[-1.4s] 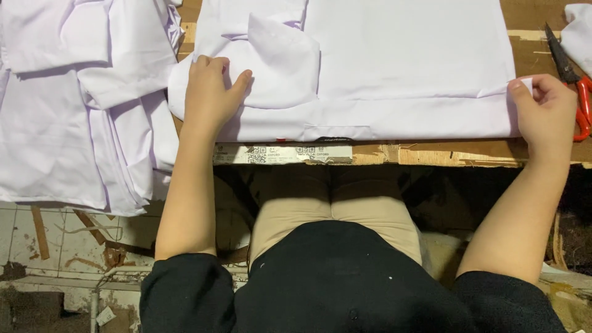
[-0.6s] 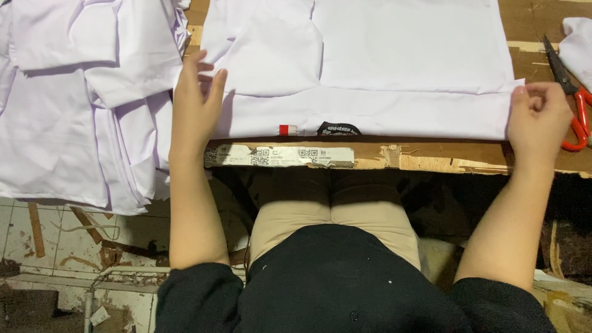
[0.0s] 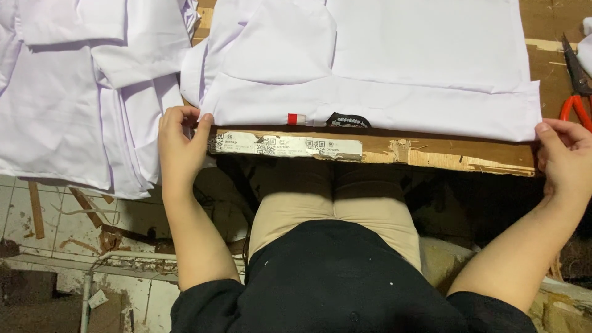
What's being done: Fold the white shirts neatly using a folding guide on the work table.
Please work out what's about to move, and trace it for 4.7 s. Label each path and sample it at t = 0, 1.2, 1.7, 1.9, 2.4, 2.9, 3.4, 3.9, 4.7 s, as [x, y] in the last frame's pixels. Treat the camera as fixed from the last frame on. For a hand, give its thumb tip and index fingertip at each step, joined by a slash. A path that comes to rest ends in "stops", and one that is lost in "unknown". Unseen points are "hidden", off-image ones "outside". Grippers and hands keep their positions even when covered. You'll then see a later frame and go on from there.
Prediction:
white shirt with black badge: [363, 54] [366, 59] [366, 53] [366, 53] [366, 53] [358, 46] [355, 48] [356, 50] [349, 54]
left hand: [205, 117]/[200, 117] [241, 129]/[234, 110] [348, 157]/[355, 124] [330, 141]/[332, 113] [258, 114]/[250, 87] [219, 81]/[212, 87] [214, 85]/[211, 87] stops
right hand: [541, 123]/[542, 123] [529, 114]/[553, 106] [353, 154]/[354, 124] [367, 147]/[373, 116] [503, 97]/[513, 78] [531, 71]/[537, 70] [510, 67]/[517, 66] [522, 109]/[538, 98] [516, 109]/[520, 109]

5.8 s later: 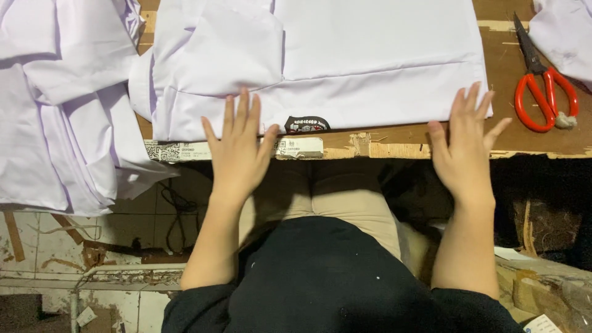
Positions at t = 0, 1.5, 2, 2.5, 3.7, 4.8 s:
white shirt with black badge: [314, 54] [314, 54] [314, 54] [318, 66] [314, 93] [318, 85]
left hand: [277, 124]/[257, 93] [201, 81]/[196, 70] [209, 55]/[195, 44] [227, 25]/[207, 36] [204, 46]/[212, 54] [196, 99]/[179, 84]
right hand: [433, 118]/[464, 86] [477, 73]/[488, 44] [490, 93]/[504, 68] unknown

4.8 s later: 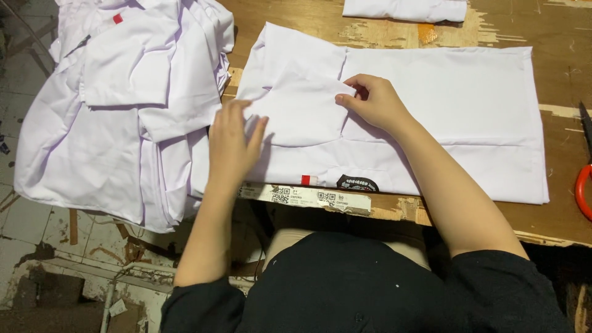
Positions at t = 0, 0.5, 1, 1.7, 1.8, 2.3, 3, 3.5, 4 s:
white shirt with black badge: [381, 120] [371, 121] [364, 123] [361, 122] [362, 122] [355, 123] [359, 126] [363, 122] [369, 122]
left hand: [269, 121]/[256, 107] [274, 142]/[286, 132] [254, 127]/[241, 124] [262, 134]/[251, 117] [264, 140]/[253, 119] [251, 136]/[242, 114] [271, 154]/[262, 126] [216, 102]/[223, 98] [227, 108]/[229, 97]
right hand: [343, 99]/[346, 89] [338, 156]/[331, 152] [327, 132]/[345, 149] [329, 135]/[334, 143] [331, 135]/[333, 141] [325, 113]/[332, 116] [289, 170]/[290, 141] [275, 105]/[269, 98] [254, 109]/[256, 111]

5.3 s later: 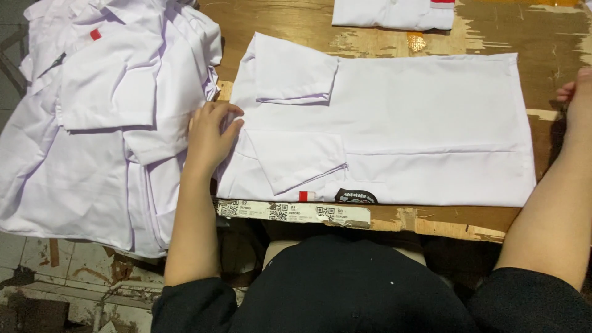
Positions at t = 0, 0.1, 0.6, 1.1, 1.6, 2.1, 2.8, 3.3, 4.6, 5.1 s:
white shirt with black badge: [372, 130] [369, 130] [364, 127] [371, 122] [374, 127] [373, 130] [357, 147] [345, 152] [344, 145] [348, 143]
left hand: [240, 123]/[242, 116] [234, 116]/[237, 116] [228, 32]/[230, 68] [278, 36]/[264, 49] [270, 34]/[255, 24] [253, 46]/[247, 53] [215, 127]/[218, 127] [224, 123]/[219, 110] [203, 88]/[177, 110] [197, 88]/[182, 110]
right hand: [583, 66]/[573, 79] [580, 64]/[566, 86] [527, 77]/[520, 73] [519, 78]/[510, 76] [523, 75]/[524, 68] [511, 66]/[517, 63] [526, 133]/[520, 121] [491, 131]/[499, 123] [484, 106]/[500, 123] [487, 112]/[508, 115]

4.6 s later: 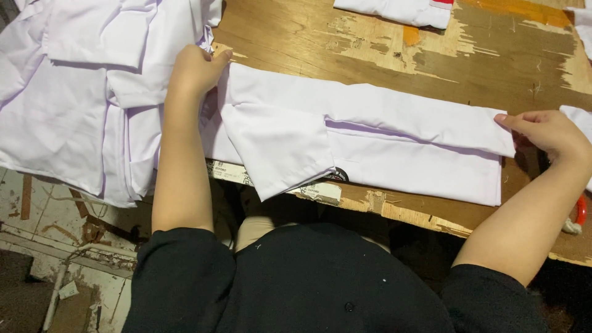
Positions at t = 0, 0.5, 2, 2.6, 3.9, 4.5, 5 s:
left hand: [228, 54]/[200, 71] [220, 55]/[202, 74] [218, 75]/[234, 63] [231, 70]/[239, 65] [220, 64]/[234, 59] [233, 60]/[236, 51] [229, 60]/[235, 53]
right hand: [495, 117]/[507, 135] [497, 123]/[516, 128] [502, 124]/[513, 127] [503, 126]/[512, 129] [511, 116]/[515, 122] [508, 118]/[516, 122] [503, 118]/[510, 116]

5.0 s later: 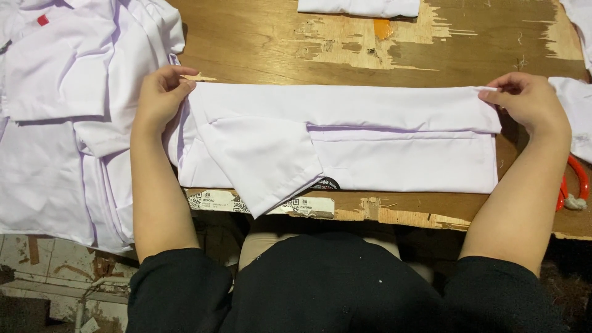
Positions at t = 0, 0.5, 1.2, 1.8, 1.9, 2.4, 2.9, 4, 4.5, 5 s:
white shirt with black badge: [337, 137] [343, 125] [346, 122] [345, 116] [343, 115] [338, 115] [336, 118] [336, 118] [349, 118] [356, 117]
left hand: [193, 82]/[198, 74] [204, 80]/[210, 69] [239, 186]/[263, 163] [243, 123]/[248, 137] [241, 116]/[245, 130] [239, 105]/[237, 116] [283, 122]/[281, 101] [240, 77]/[230, 64] [206, 68]/[209, 75] [201, 74]/[213, 66]
right hand: [481, 95]/[488, 91] [485, 73]/[496, 55] [337, 157]/[312, 148] [319, 127]/[315, 114] [318, 124]/[317, 112] [319, 107]/[325, 94] [301, 142]/[291, 121] [305, 142]/[300, 108] [318, 132]/[313, 98] [547, 59]/[541, 59]

